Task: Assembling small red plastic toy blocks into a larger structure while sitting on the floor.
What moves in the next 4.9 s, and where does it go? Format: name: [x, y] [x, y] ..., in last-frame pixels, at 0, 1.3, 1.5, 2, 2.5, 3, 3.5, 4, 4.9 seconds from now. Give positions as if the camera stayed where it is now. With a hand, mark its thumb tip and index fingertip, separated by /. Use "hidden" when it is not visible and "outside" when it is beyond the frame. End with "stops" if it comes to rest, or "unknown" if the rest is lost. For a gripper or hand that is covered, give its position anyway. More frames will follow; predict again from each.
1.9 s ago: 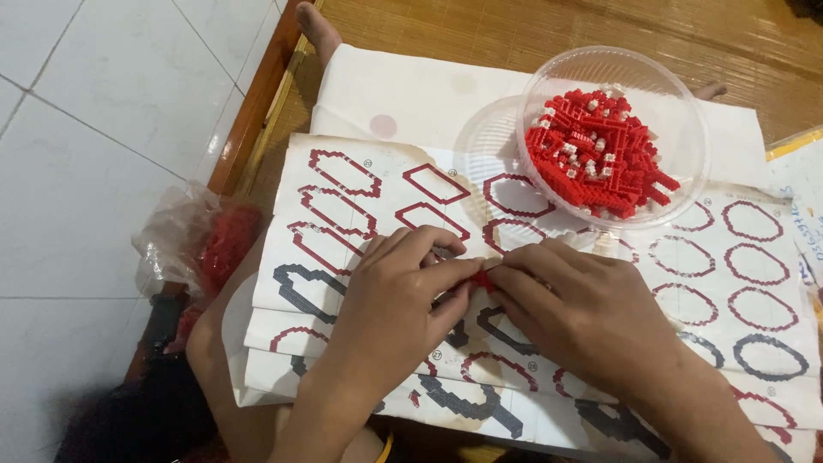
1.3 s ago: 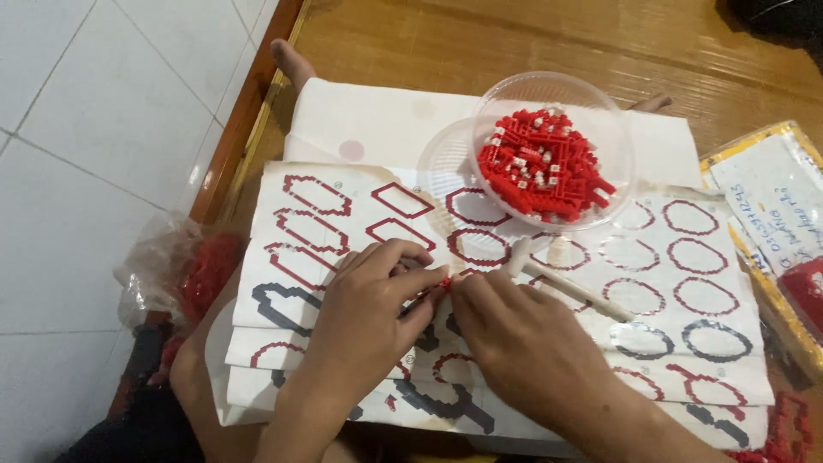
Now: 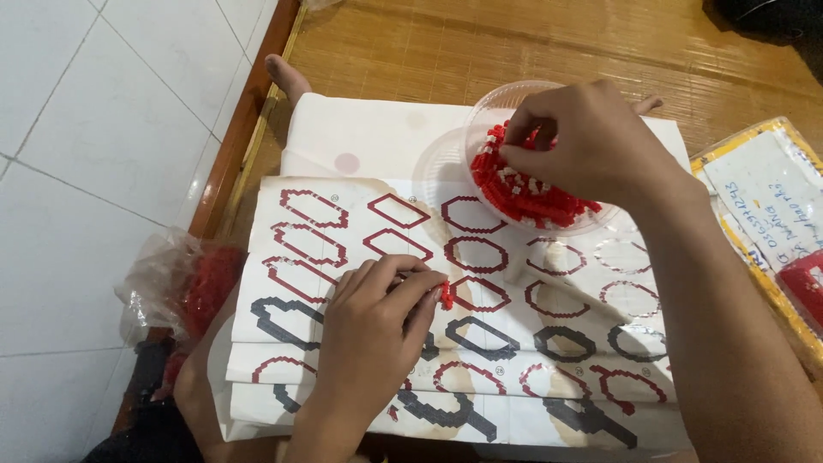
left hand: [432, 294]/[443, 278] [458, 269]/[451, 236] [522, 203]/[510, 166] [534, 174]/[536, 162] [515, 158]/[517, 139] [499, 152]/[509, 140] [477, 151]/[495, 150] [482, 147]/[486, 155] [480, 156]/[494, 143]
right hand: [512, 153]/[518, 153] [537, 164]/[525, 150] [541, 163]/[533, 152] [549, 174]/[547, 157] [549, 193]/[547, 173] [582, 149]/[566, 141] [545, 177]/[546, 189] [534, 153]/[520, 141] [519, 125]/[505, 123]

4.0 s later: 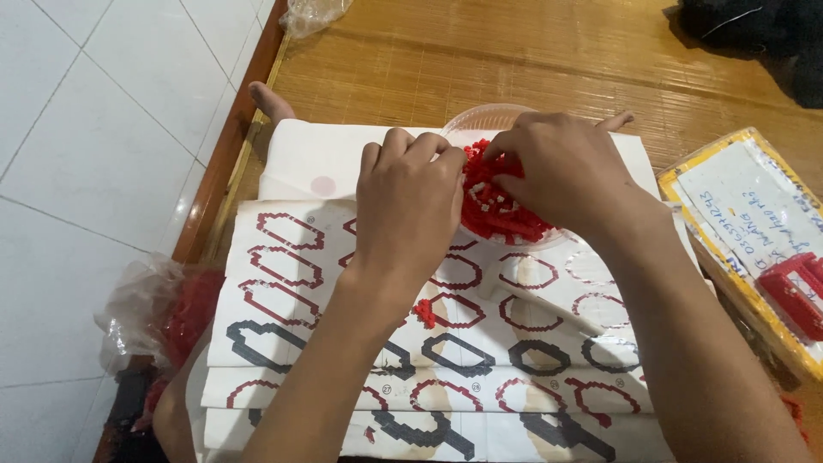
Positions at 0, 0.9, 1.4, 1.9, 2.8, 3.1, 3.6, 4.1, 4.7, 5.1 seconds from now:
tiny red block: hidden hidden hidden hidden hidden hidden hidden [544, 176] [551, 179] [561, 191]
left hand: [451, 167]/[455, 175] [449, 176]/[462, 163] [451, 173]/[459, 163] [447, 179]/[462, 165] [524, 174]/[523, 162] [489, 173]/[489, 171] [477, 178]/[478, 184] [430, 207]/[437, 182] [437, 338]/[430, 300] [418, 330]/[426, 306]
right hand: [503, 171]/[490, 160] [488, 145]/[476, 143] [505, 146]/[499, 136] [559, 192]/[535, 170] [532, 180]/[524, 177] [549, 175]/[531, 164] [558, 169]/[536, 166] [564, 161]/[557, 173] [567, 178]/[569, 175] [578, 199]/[575, 196]

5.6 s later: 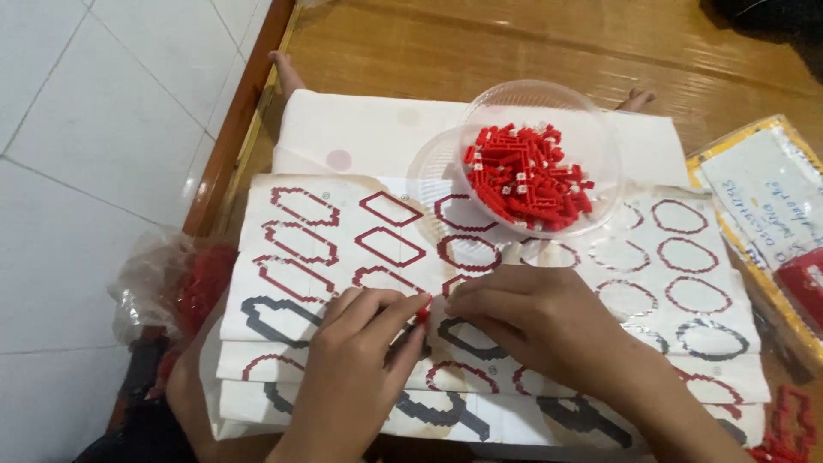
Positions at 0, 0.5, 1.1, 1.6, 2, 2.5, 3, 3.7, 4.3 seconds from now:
tiny red block: [517, 230] [443, 291] [435, 290] stops
right hand: [464, 319]/[450, 312] [447, 300]/[446, 284] [444, 296]/[436, 284] stops

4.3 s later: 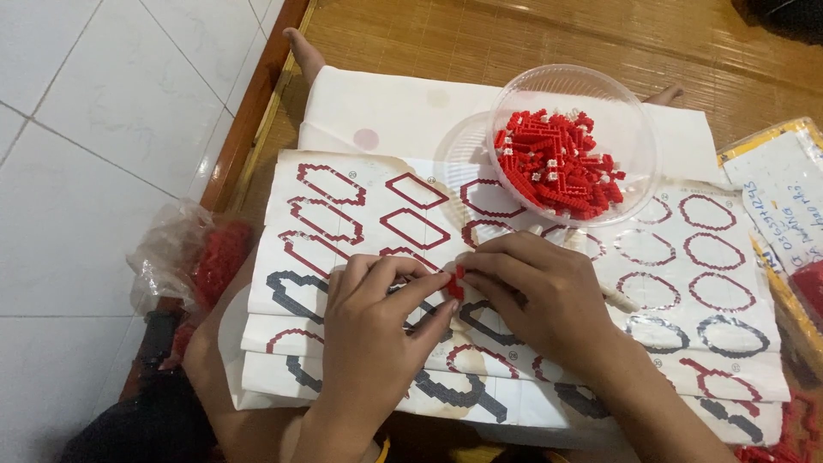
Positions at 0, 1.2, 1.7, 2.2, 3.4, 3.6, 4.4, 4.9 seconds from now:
small red block assembly: [455, 284] [454, 284] [454, 284] [458, 283] [454, 279] [458, 289] [472, 285] [473, 278]
small white mallet: [615, 297] [615, 297] [583, 276] [555, 256] [495, 288] [483, 279] [525, 248] [533, 252]
left hand: [451, 301]/[449, 273] [447, 306]/[445, 280] [446, 305]/[448, 277] [457, 302]/[450, 276] [457, 301]/[450, 270] [455, 299]/[452, 270] [480, 299]/[460, 277] [472, 290]/[462, 249]
right hand: [468, 274]/[463, 263] [469, 273]/[461, 268] [467, 278]/[460, 275] [541, 267]/[539, 253] [519, 305]/[487, 290] [504, 296]/[482, 282] [537, 264]/[537, 250] [491, 301]/[494, 278]

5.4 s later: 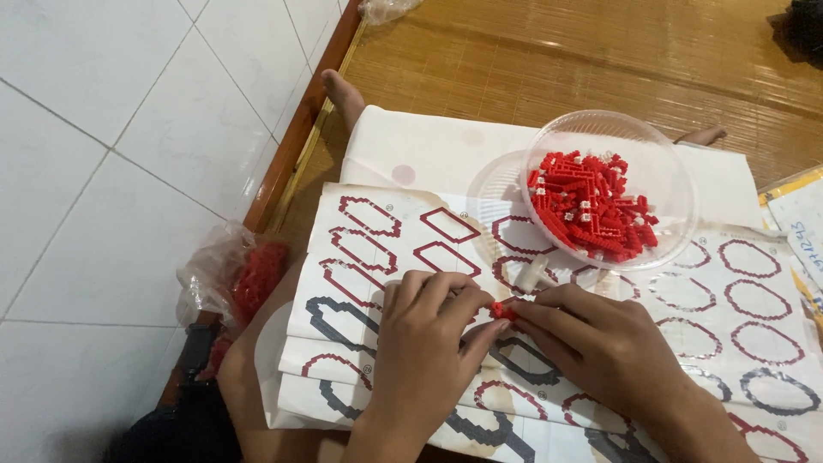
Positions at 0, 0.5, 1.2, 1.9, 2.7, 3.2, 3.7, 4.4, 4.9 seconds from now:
small red block assembly: [503, 310] [507, 312] [508, 311] [506, 313] [518, 320] stops
tiny red block: hidden hidden hidden hidden hidden hidden hidden [643, 195] [639, 217]
left hand: [503, 324]/[487, 304] [506, 325]/[490, 310] [509, 323]/[492, 307] [505, 322]/[493, 302] [568, 245]/[556, 228] [613, 187]/[614, 196] [592, 189]/[608, 201] [651, 183]/[633, 175] [497, 236]/[499, 230]
right hand: [521, 327]/[512, 308] [580, 298]/[576, 290] [577, 200]/[563, 195] [548, 199]/[542, 212] [692, 202]/[690, 194] [708, 209]/[695, 198] [707, 220]/[695, 209] [656, 195]/[658, 189] [642, 224]/[644, 216]

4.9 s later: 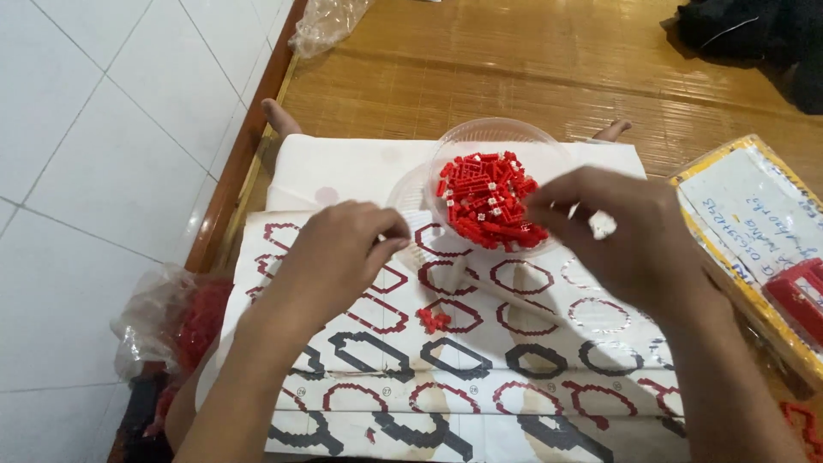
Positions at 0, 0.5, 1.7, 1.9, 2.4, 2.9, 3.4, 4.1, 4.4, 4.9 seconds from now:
tiny red block: [526, 210] hidden [441, 325] stops
left hand: [412, 243]/[415, 237] [443, 332]/[428, 297] [427, 334]/[442, 304] stops
right hand: [530, 215]/[530, 208] [476, 335]/[474, 324] [460, 334]/[446, 324] [453, 331]/[449, 321] [451, 338]/[452, 324] [453, 334]/[449, 323] [457, 328]/[450, 319] stops

